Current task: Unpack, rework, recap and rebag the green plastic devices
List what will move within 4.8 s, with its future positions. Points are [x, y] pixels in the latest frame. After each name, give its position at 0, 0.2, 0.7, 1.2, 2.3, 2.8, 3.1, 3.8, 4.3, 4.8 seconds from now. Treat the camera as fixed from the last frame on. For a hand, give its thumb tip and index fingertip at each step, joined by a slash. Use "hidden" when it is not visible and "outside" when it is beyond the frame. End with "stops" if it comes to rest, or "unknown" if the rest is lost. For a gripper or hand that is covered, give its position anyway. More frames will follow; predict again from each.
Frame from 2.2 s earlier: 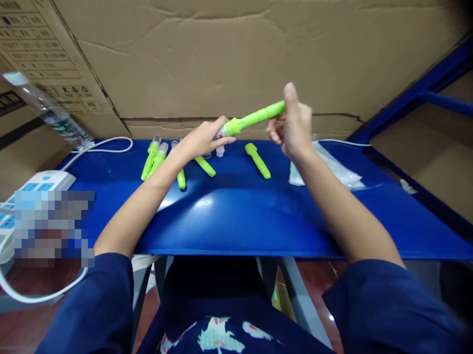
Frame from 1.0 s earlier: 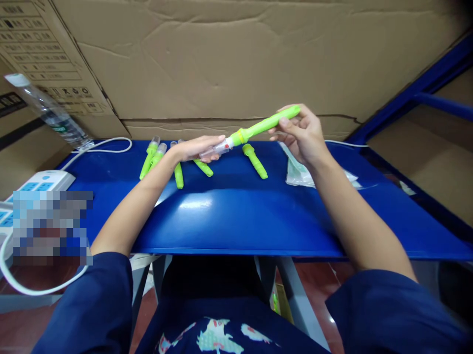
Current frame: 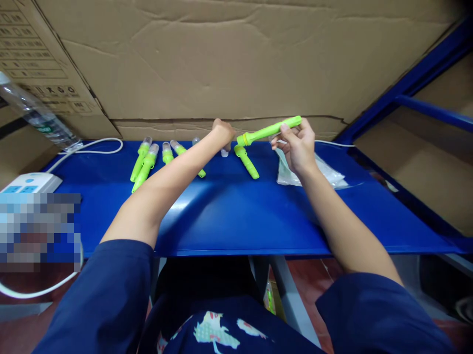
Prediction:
green plastic tube: [269, 131] [269, 131] [255, 145] [250, 160] hidden hidden hidden [241, 167] stops
green plastic tube: [194, 164] [194, 164] [194, 164] [194, 164] [194, 164] [194, 164] [194, 164] [206, 154] [214, 149] [211, 142]
clear plastic cap: [225, 141] [226, 138] [204, 158] [195, 149] hidden [193, 138] stops
clear plastic cap: hidden hidden hidden hidden hidden hidden [175, 144] [184, 149] stops
small white insert: [211, 151] [211, 151] [211, 151] [211, 151] [202, 138] stops
right hand: [279, 126]/[279, 125] [280, 126]/[279, 125] [257, 141]/[266, 136] [242, 169]/[240, 161] [198, 142]/[200, 131] [212, 144]/[209, 129] [197, 141]/[203, 137] [212, 154]/[213, 154] [232, 134]/[235, 146] [233, 127]/[232, 130]

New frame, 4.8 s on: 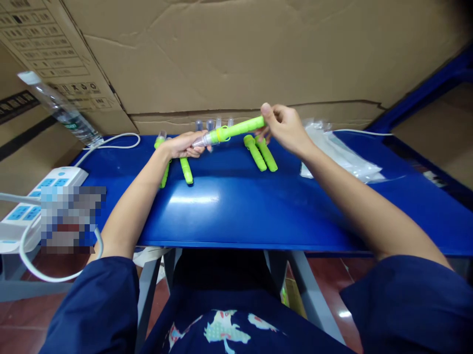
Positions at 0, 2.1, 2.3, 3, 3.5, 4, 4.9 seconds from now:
green plastic tube: [238, 129] [257, 131] [247, 147] [254, 152] stops
green plastic tube: [186, 169] [186, 169] [186, 169] [200, 168] [227, 154] [245, 140] [279, 124]
clear plastic cap: [201, 142] hidden [207, 137] stops
clear plastic cap: hidden hidden hidden hidden [200, 157] [204, 154] [220, 124]
small white insert: [207, 140] [229, 134] stops
small white insert: hidden hidden hidden hidden hidden [212, 151] [227, 139]
right hand: [255, 115]/[252, 119] [247, 129]/[248, 123] [244, 152]/[236, 145] [195, 177]/[208, 173] [240, 155]/[235, 151] [248, 127]/[251, 127] [286, 114]/[289, 114]

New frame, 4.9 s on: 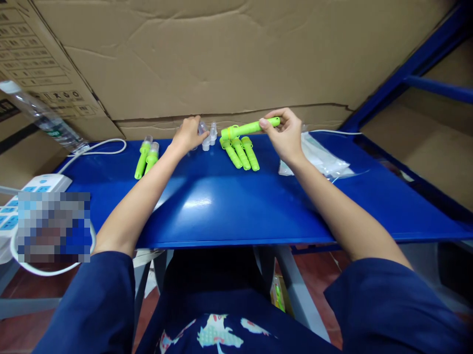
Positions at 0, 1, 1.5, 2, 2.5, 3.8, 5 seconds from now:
green plastic tube: [251, 128] [249, 144] [256, 154] stops
green plastic tube: [151, 163] [148, 175] [200, 161] [221, 140] [239, 111] [266, 121] [252, 146]
green plastic tube: [142, 160] [142, 160] [142, 160] [142, 160] [142, 160] [142, 160] [169, 180]
clear plastic cap: [201, 129] [182, 140] [182, 140] [182, 140] [182, 140] hidden hidden
clear plastic cap: [154, 148] [165, 153] [172, 157] [188, 152] [193, 166] [197, 126] [184, 141]
clear plastic cap: [148, 140] [148, 140] [148, 140] [148, 140] [148, 140] [148, 140] [158, 156]
small white insert: hidden hidden hidden [194, 150] [204, 158] [203, 139] [203, 139]
left hand: [206, 134]/[203, 128] [162, 155]/[155, 144] [184, 151]/[178, 153] [192, 141]/[195, 154] [204, 154]/[205, 164] [200, 136]/[201, 121] [170, 159]/[170, 158]
right hand: [259, 119]/[263, 119] [241, 144]/[241, 139] [214, 163]/[220, 172] [232, 126]/[235, 128] [240, 95]/[247, 99] [268, 110]/[270, 103] [239, 145]/[243, 146]

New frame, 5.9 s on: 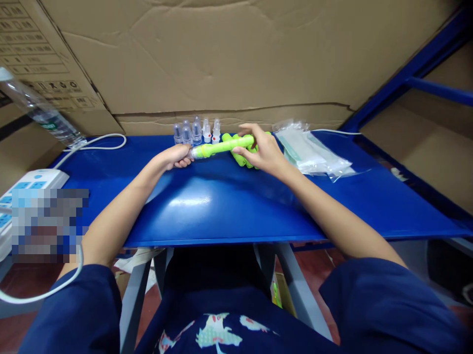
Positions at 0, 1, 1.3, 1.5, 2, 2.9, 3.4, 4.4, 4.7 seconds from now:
green plastic tube: [223, 147] [246, 137] [251, 139] [255, 137] [257, 139] [260, 145] [241, 152] [232, 150] [293, 118]
clear plastic cap: [186, 155] [192, 154] [199, 141] [206, 132] [187, 137] hidden hidden hidden hidden
small white insert: [191, 154] [202, 151] [205, 148] [208, 144] stops
yellow rubber ring: hidden hidden hidden hidden hidden hidden [213, 151] [202, 145] [190, 152]
left hand: [195, 150]/[193, 157] [196, 145]/[196, 154] [206, 145]/[201, 143] [211, 140]/[206, 138] [194, 139]/[189, 130] [189, 138]/[185, 142] [224, 157]/[219, 160] [195, 143]/[196, 147] [189, 152]/[186, 157]
right hand: [229, 144]/[234, 143] [250, 122]/[254, 118] [253, 124]/[256, 117] [255, 124]/[256, 118] [253, 124]/[255, 121] [250, 130]/[252, 128] [244, 137]/[246, 137] [241, 157]/[234, 151] [286, 123]/[282, 134]

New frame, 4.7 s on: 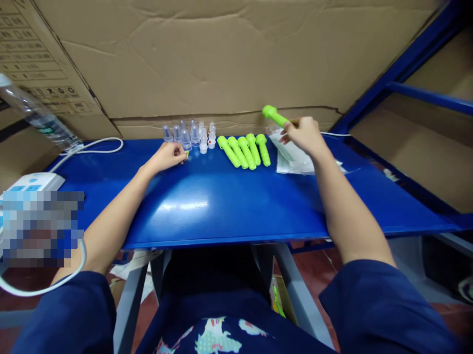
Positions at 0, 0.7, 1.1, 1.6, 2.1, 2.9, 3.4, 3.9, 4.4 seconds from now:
green plastic tube: [254, 149] [254, 149] [254, 149] [254, 149] [254, 149] [254, 149] [247, 146] [216, 157] [220, 160]
green plastic tube: [263, 149] [260, 149] [221, 151] [220, 162] [218, 158] [261, 135] [253, 141] stops
green plastic tube: [279, 118] [260, 141] stops
yellow rubber ring: hidden hidden hidden [217, 160] [211, 150] [204, 156] [202, 164] stops
left hand: [186, 155]/[182, 159] [184, 159]/[181, 161] [215, 159]/[210, 146] [217, 165]/[209, 166] [206, 154]/[207, 152] [199, 160]/[197, 164] [196, 162]/[195, 166] [215, 161]/[211, 144] [215, 163]/[216, 159]
right hand: [278, 125]/[275, 136] [259, 147]/[265, 149] [230, 156]/[235, 157] [225, 164]/[239, 173] [217, 156]/[227, 172] [264, 140]/[264, 146] [252, 147]/[258, 148] [227, 157]/[228, 157] [223, 162]/[231, 167]

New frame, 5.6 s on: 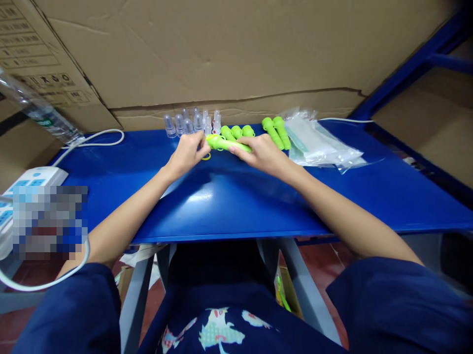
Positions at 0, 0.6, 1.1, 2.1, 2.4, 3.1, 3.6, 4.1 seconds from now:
green plastic tube: [249, 133] [249, 133] [251, 143] [230, 151] [228, 150] [223, 144] [270, 126] [264, 130]
green plastic tube: [229, 146] [261, 125] [253, 130] stops
yellow rubber ring: [210, 141] [211, 146] [211, 150] hidden hidden hidden [208, 151] [208, 151]
yellow rubber ring: hidden hidden hidden [217, 152] [214, 152] [204, 141] [206, 147] [204, 148]
left hand: [206, 145]/[204, 150] [206, 151]/[200, 156] [212, 155]/[213, 157] [223, 157]/[222, 147] [219, 156]/[217, 145] [204, 146]/[200, 148] [201, 151]/[197, 155] [199, 146]/[198, 151]
right hand: [226, 149]/[233, 154] [259, 127]/[260, 135] [251, 136]/[257, 142] [237, 150]/[233, 150] [235, 150]/[231, 148] [229, 147]/[227, 146] [268, 125]/[271, 124] [245, 139]/[252, 147]

